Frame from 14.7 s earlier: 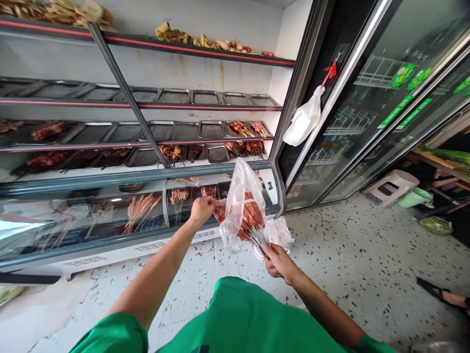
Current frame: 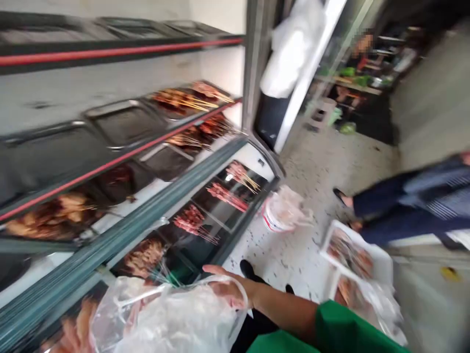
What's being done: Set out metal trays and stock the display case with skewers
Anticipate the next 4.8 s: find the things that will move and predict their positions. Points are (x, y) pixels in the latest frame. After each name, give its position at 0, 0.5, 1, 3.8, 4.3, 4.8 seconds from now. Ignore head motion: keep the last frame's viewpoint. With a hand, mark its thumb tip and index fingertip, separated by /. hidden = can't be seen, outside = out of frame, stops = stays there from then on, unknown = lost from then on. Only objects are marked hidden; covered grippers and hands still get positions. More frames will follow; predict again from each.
thin translucent plastic bag: (173, 319) (329, 316) (367, 262) hidden hidden hidden
plastic-wrapped bunch of marbled meat skewers: hidden (367, 249) (367, 249) hidden (386, 223) (358, 188)
right hand: (202, 291)/(196, 270) (366, 293)/(349, 265) (377, 284)/(370, 262) unknown

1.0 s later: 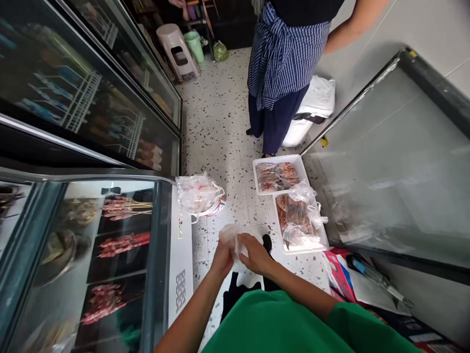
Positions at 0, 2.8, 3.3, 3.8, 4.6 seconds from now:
plastic-wrapped bunch of marbled meat skewers: (287, 175) hidden (270, 157) (166, 194) hidden

